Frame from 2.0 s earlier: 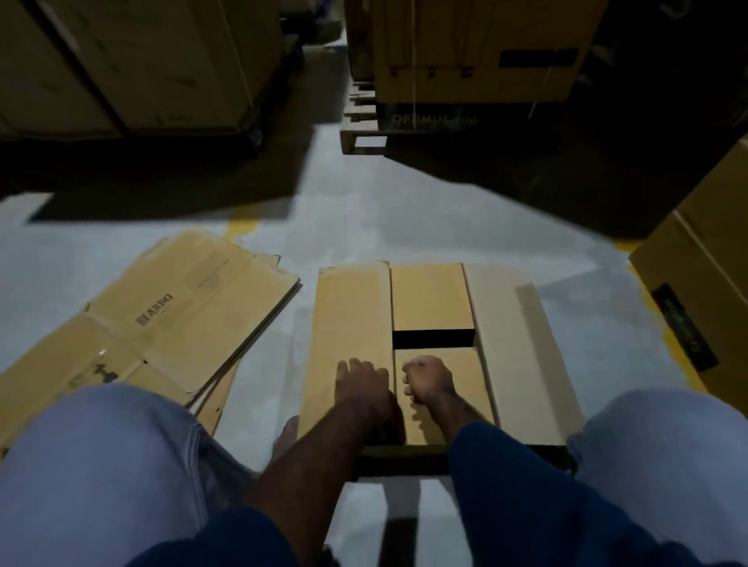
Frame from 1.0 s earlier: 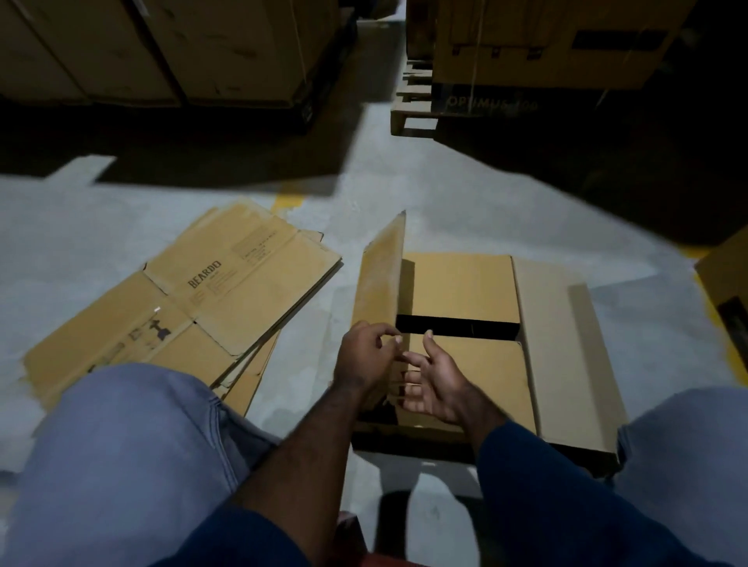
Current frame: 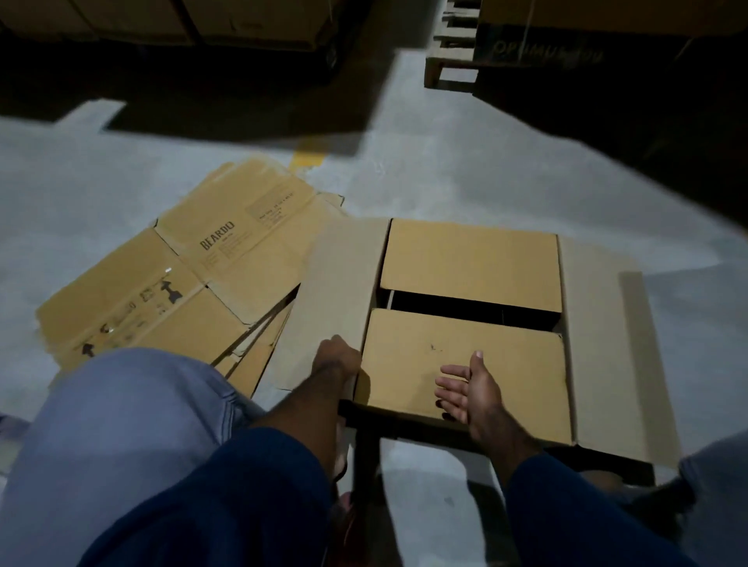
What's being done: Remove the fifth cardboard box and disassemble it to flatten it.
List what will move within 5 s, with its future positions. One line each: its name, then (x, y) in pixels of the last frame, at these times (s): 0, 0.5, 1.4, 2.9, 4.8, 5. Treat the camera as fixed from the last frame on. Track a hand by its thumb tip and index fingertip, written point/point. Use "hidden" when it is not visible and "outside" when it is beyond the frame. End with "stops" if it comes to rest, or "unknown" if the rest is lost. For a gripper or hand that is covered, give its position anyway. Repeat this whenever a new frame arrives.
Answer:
brown cardboard box: (467, 330) (468, 328) (469, 329) (466, 327) (466, 359) (467, 359)
left hand: (351, 352)/(339, 346) (367, 335)/(356, 338) (375, 285)/(367, 285) (382, 246)/(379, 246) (424, 426)/(375, 409) (425, 419)/(374, 409)
right hand: (476, 354)/(439, 373) (447, 347)/(427, 366) (436, 352)/(427, 367) (450, 319)/(445, 330) (510, 436)/(540, 449) (515, 423)/(543, 442)

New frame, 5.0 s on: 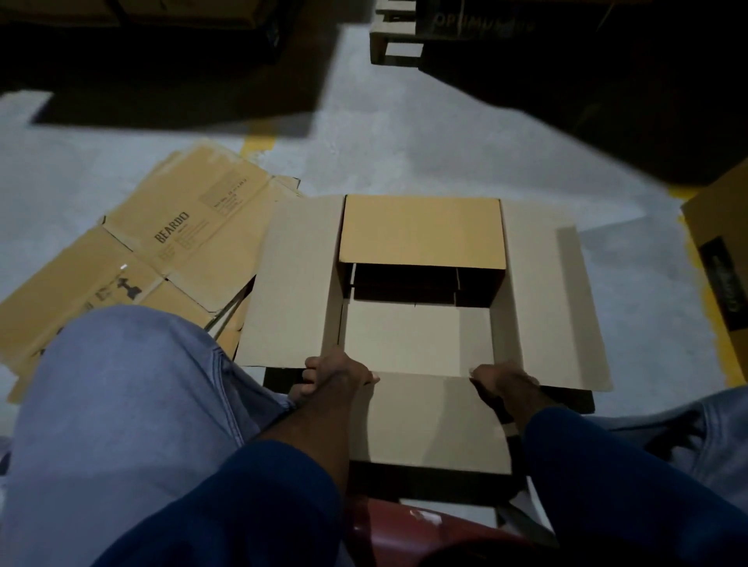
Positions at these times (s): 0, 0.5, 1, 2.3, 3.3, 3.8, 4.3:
brown cardboard box: (422, 318) (423, 295) (423, 295) (423, 289) (423, 293) (426, 314) (425, 331)
left hand: (387, 375)/(340, 372) (371, 358)/(357, 340) (361, 363)/(353, 348) (425, 362)/(420, 351) (403, 376)/(395, 350) (408, 390)/(389, 382) (403, 413)/(388, 409)
right hand: (467, 369)/(494, 384) (489, 361)/(504, 340) (482, 377)/(492, 358) (462, 363)/(460, 356) (445, 373)/(444, 343) (432, 406)/(443, 391) (452, 436)/(449, 421)

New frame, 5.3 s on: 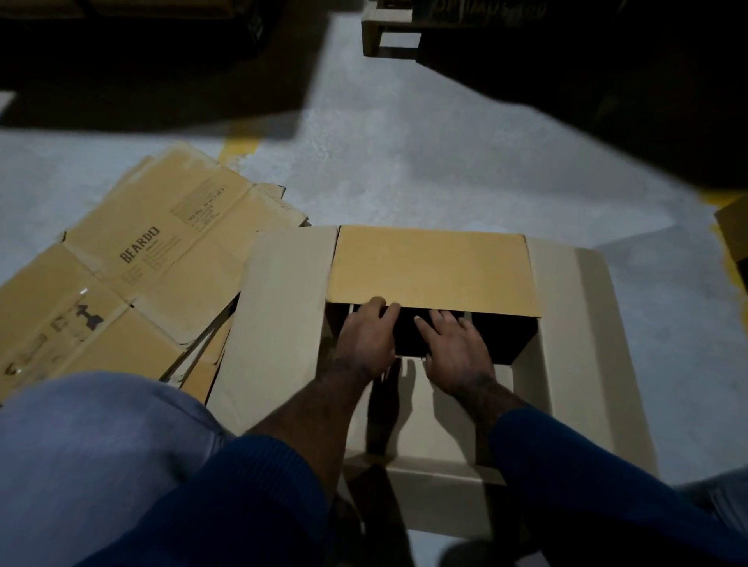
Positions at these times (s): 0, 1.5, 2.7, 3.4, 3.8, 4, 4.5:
brown cardboard box: (427, 368) (428, 325) (423, 331) (420, 346) (424, 347) (426, 348) (431, 349)
left hand: (388, 336)/(394, 307) (391, 228)/(394, 224) (351, 227)/(357, 225) (337, 391)/(312, 365) unknown
right hand: (429, 354)/(422, 314) (454, 231)/(447, 227) (492, 231)/(487, 225) (394, 340)/(392, 332) (395, 423)/(386, 406) (398, 419)/(391, 404) (354, 431)/(364, 425)

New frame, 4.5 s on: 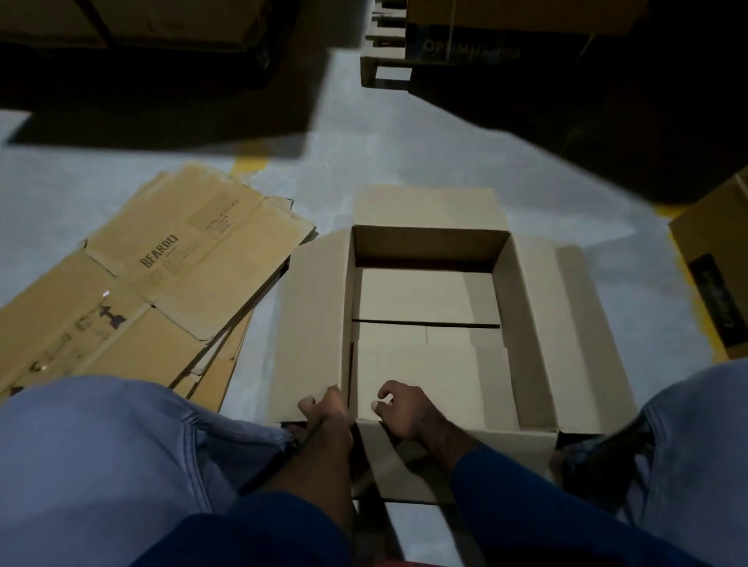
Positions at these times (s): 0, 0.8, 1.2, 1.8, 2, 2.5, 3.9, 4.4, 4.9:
brown cardboard box: (435, 333) (455, 331) (475, 314) (496, 304) (486, 299) (374, 194) (386, 295) stops
left hand: (334, 386)/(317, 397) (345, 372)/(338, 378) (364, 340)/(385, 362) (377, 329)/(413, 349) (360, 317)/(395, 335) (264, 236)/(304, 241) (529, 330)/(503, 324) (329, 334)/(299, 344) (322, 316)/(312, 321)
right hand: (371, 403)/(379, 400) (377, 371)/(388, 379) (432, 342)/(437, 350) (458, 323)/(460, 339) (437, 303)/(438, 313) (374, 208)/(380, 232) (533, 290)/(533, 305) (431, 353)/(465, 328) (436, 374)/(454, 329)

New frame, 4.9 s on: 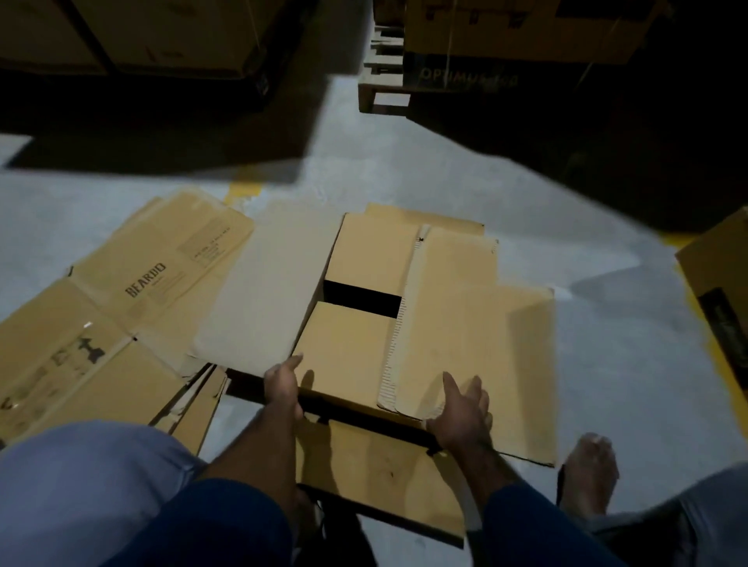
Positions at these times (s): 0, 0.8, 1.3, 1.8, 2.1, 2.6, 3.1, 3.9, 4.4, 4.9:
brown cardboard box: (380, 339) (408, 347) (419, 338) (418, 341) (416, 341) (419, 341) (421, 336) (439, 341) (437, 341) (431, 337)
left hand: (307, 358)/(297, 362) (346, 368)/(332, 362) (356, 328)/(336, 338) (352, 338)/(347, 342) (356, 308)/(342, 314) (353, 302)/(350, 301) (417, 322)/(408, 326) (465, 371)/(462, 368) (468, 360)/(464, 358) (466, 311)/(461, 302)
right hand: (429, 424)/(449, 373) (413, 389)/(423, 361) (364, 348)/(372, 328) (354, 338)/(358, 325) (360, 338)/(362, 325) (382, 334)/(399, 314) (429, 349)/(449, 311) (550, 383)/(553, 377) (544, 376)/(548, 376) (529, 287)/(536, 294)

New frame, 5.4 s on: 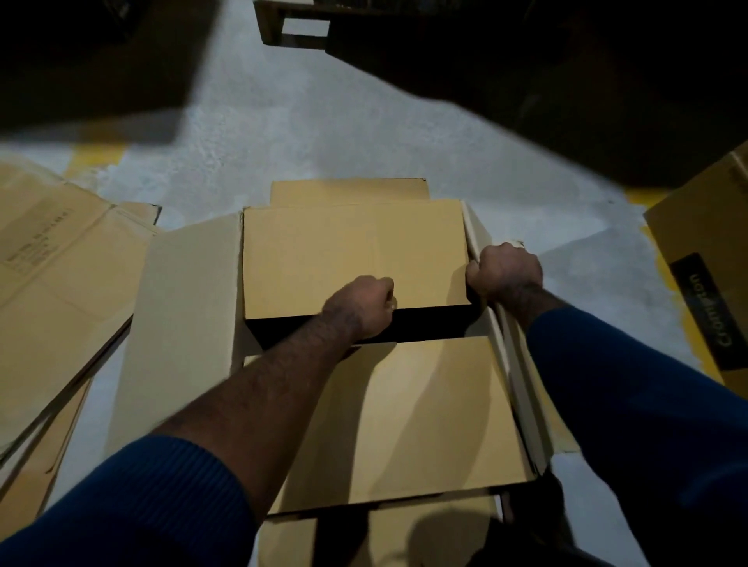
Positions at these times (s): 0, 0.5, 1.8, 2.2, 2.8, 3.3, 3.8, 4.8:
brown cardboard box: (362, 348) (359, 357) (360, 496) (370, 400) (365, 387) (360, 377) stops
left hand: (390, 301)/(385, 299) (372, 358)/(361, 343) outside (302, 534)/(310, 497) (310, 516)/(312, 517) (392, 513)/(397, 501) (413, 499)/(392, 505) (283, 266)/(294, 224)
right hand: (477, 259)/(492, 269) (491, 327)/(508, 332) outside (365, 528)/(362, 501) (351, 513)/(344, 513) (484, 509)/(475, 490) (489, 515)/(482, 495) (347, 254)/(325, 227)

